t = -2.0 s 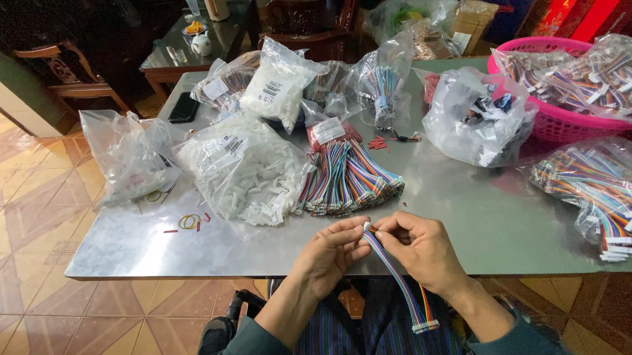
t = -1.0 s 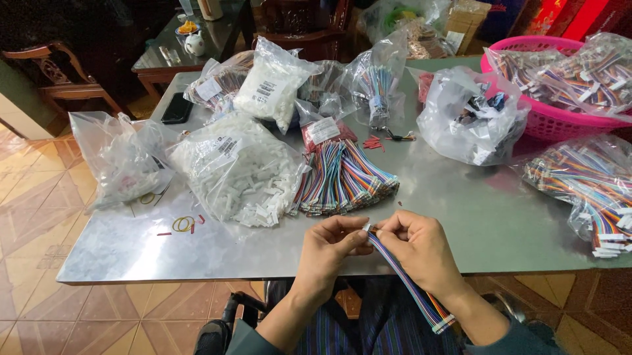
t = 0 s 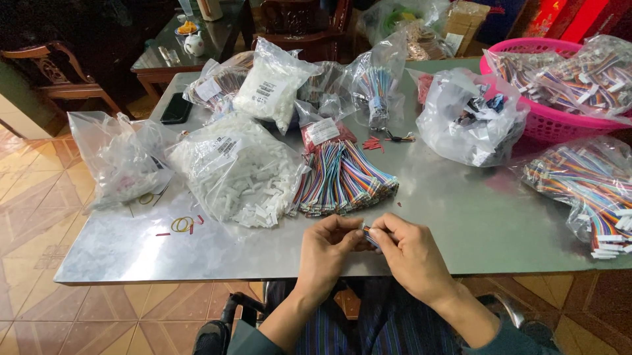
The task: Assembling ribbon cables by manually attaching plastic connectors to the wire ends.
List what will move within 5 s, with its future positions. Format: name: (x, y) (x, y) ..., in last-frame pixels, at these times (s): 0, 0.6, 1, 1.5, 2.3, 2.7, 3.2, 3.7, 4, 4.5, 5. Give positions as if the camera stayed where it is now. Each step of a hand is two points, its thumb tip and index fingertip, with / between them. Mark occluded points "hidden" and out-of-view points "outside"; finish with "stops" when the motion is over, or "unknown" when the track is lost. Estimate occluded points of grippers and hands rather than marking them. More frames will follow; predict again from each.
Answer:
rainbow ribbon cable: (373, 241) (370, 239) (420, 208) (466, 217) stops
rainbow ribbon cable: hidden hidden hidden hidden (332, 215) (356, 223) (365, 228) (379, 233) (402, 251) (376, 293) (382, 281)
left hand: (362, 232)/(363, 228) (363, 231)/(362, 229) (367, 230)/(369, 225) (363, 231)/(366, 232) (354, 242)/(355, 241) (360, 251)/(357, 261) (362, 249)/(364, 265) (368, 268)/(366, 276) (386, 287)/(383, 298) (366, 246)/(362, 250) (360, 236)/(358, 245)
right hand: (370, 232)/(373, 241) (369, 231)/(373, 241) (420, 198)/(423, 203) (385, 173)/(396, 180) (366, 241)/(360, 240) (353, 247)/(356, 253) (354, 250)/(348, 243) (360, 244)/(363, 247) (393, 220)/(400, 222) (357, 262)/(357, 267) (355, 253)/(362, 267)

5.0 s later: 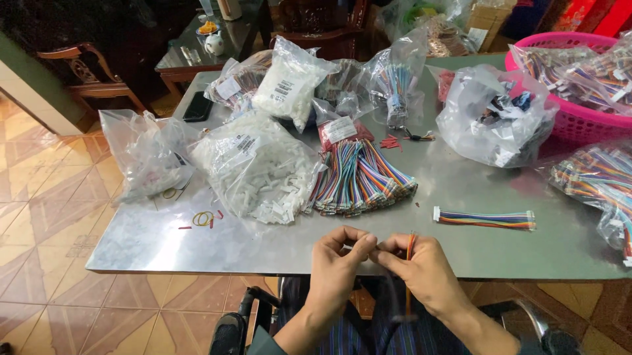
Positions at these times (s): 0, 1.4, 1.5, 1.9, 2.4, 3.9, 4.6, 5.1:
rainbow ribbon cable: (397, 280) (403, 232) (403, 229) (416, 258) (399, 230) (404, 232) (387, 234) (394, 230)
small white plastic connector: hidden hidden (355, 223) (378, 229) (371, 221) (379, 231) (373, 227) (375, 226)
left hand: (376, 235)/(374, 243) (349, 219)/(350, 212) (363, 227)/(362, 217) (374, 229)/(372, 227) (368, 221)/(372, 216) (377, 236)/(378, 221) (371, 233)/(374, 224) (375, 231)/(378, 222)
right hand: (370, 251)/(377, 266) (387, 235)/(393, 246) (388, 231)/(401, 246) (388, 228)/(385, 237) (387, 233)/(389, 241) (391, 242)/(393, 251) (386, 236)/(390, 242) (386, 232)/(391, 245)

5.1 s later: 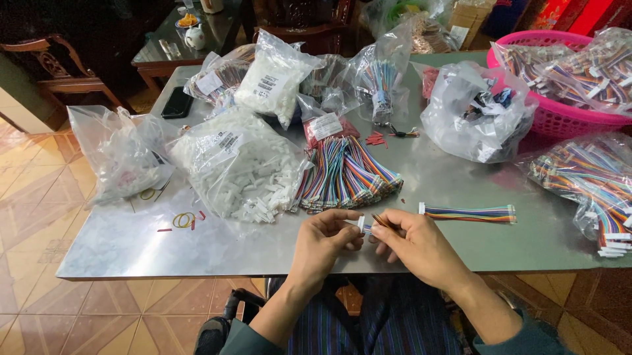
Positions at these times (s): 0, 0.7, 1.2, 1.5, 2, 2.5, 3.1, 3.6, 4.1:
rainbow ribbon cable: (379, 227) (375, 229) (374, 228) (370, 228) (404, 248) (371, 220) (403, 249) (398, 279) (405, 267)
small white plastic connector: (360, 224) (360, 226) (363, 221) (362, 222) (400, 187) (357, 163) (377, 200) hidden hidden
left hand: (360, 229)/(363, 219) (353, 232)/(363, 221) (361, 221)/(363, 234) (360, 222)/(362, 235) (417, 290)/(407, 281) (386, 258)/(382, 265) (403, 271)/(381, 266) (363, 225)/(362, 230) (360, 231)/(360, 227)
right hand: (372, 229)/(377, 242) (370, 234)/(371, 246) (366, 233)/(367, 245) (365, 232)/(377, 248) (404, 200)/(397, 205) (373, 241)/(375, 248) (394, 214)/(397, 220) (367, 237)/(366, 244) (380, 224)/(377, 230)

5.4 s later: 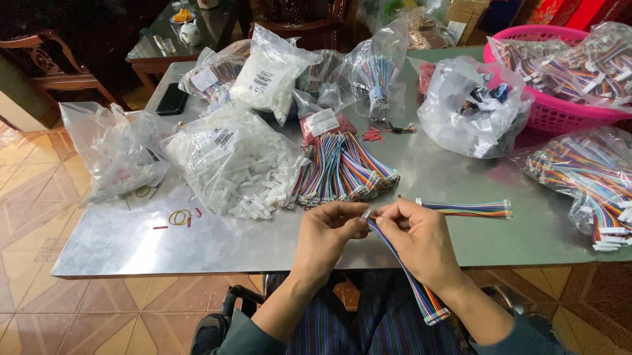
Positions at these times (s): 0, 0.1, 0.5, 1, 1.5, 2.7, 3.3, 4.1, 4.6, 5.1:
rainbow ribbon cable: (406, 268) (404, 268) (378, 228) (379, 228) (379, 227) (469, 206) stops
rainbow ribbon cable: hidden hidden hidden hidden hidden hidden (376, 138) (363, 217) stops
small white plastic connector: (366, 213) (366, 214) (364, 213) (365, 214) (365, 213) hidden hidden (425, 181) stops
left hand: (367, 221)/(366, 209) (365, 222)/(365, 209) (362, 219)/(365, 208) (365, 218)/(366, 208) (365, 218)/(366, 207) (356, 215)/(360, 214) (358, 217)/(360, 219) (353, 237)/(350, 232) (369, 246)/(368, 250) (362, 241)/(364, 251)
right hand: (378, 221)/(378, 229) (376, 221)/(376, 230) (374, 221)/(377, 227) (377, 219)/(375, 225) (375, 217)/(376, 230) (391, 172)/(394, 177) (402, 145)/(405, 153) (370, 225)/(371, 221) (385, 213)/(396, 207) (366, 237)/(363, 239)

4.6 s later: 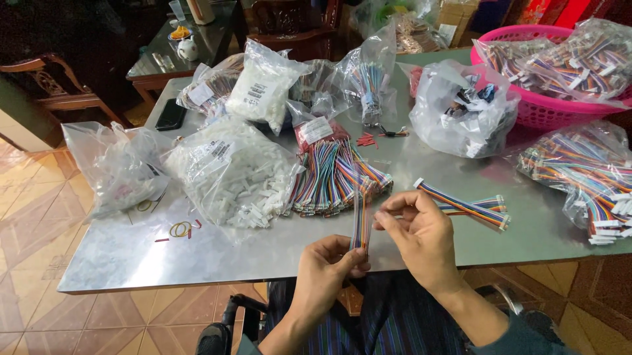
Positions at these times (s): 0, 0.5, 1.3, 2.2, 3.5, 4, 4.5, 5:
rainbow ribbon cable: (360, 222) (359, 225) (372, 227) (396, 242) (374, 262) (384, 249) (388, 225) (388, 226)
small white plastic connector: hidden hidden hidden hidden hidden hidden (321, 240) (333, 232)
left hand: (365, 248)/(365, 253) (358, 244)/(361, 254) (363, 259)/(364, 267) (384, 279)/(381, 288) (346, 229)/(345, 242) (272, 219)/(263, 206) (287, 230)/(284, 206) (325, 239)/(320, 238)
right hand: (379, 215)/(388, 210) (362, 240)/(360, 242) (355, 247)/(353, 243) (389, 213)/(391, 218) (350, 240)/(352, 250) (358, 234)/(360, 246) (369, 224)/(373, 236) (367, 229)/(384, 244)

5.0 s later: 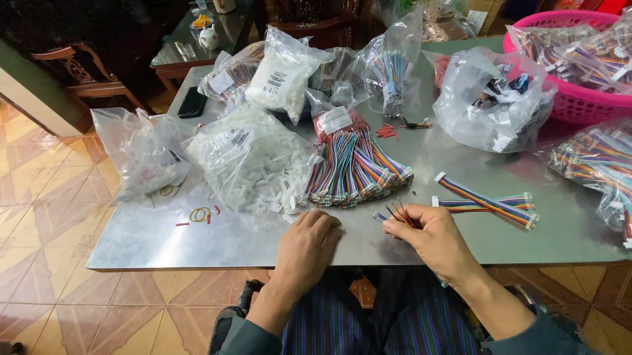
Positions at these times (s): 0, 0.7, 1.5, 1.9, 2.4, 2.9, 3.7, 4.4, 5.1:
rainbow ribbon cable: (406, 221) (401, 217) (394, 219) (391, 218) (393, 216) (382, 216) stops
small white plastic connector: (349, 225) (366, 215) (371, 212) (372, 215) (375, 219) (368, 213) (368, 209) (367, 207) (370, 211)
left hand: (340, 231)/(336, 230) (367, 215)/(367, 207) (366, 208)/(375, 200) (370, 213)/(376, 203) (373, 221)/(374, 204) (367, 215)/(371, 204) (365, 214)/(369, 200) (373, 216)/(369, 200) (374, 219)/(370, 207)
right hand: (384, 223)/(401, 238) (387, 221)/(397, 235) (384, 223)/(397, 235) (385, 223)/(397, 239) (385, 225)/(392, 234) (381, 216)/(379, 224) (376, 211)/(378, 224) (376, 212)/(375, 220) (379, 217)/(381, 219)

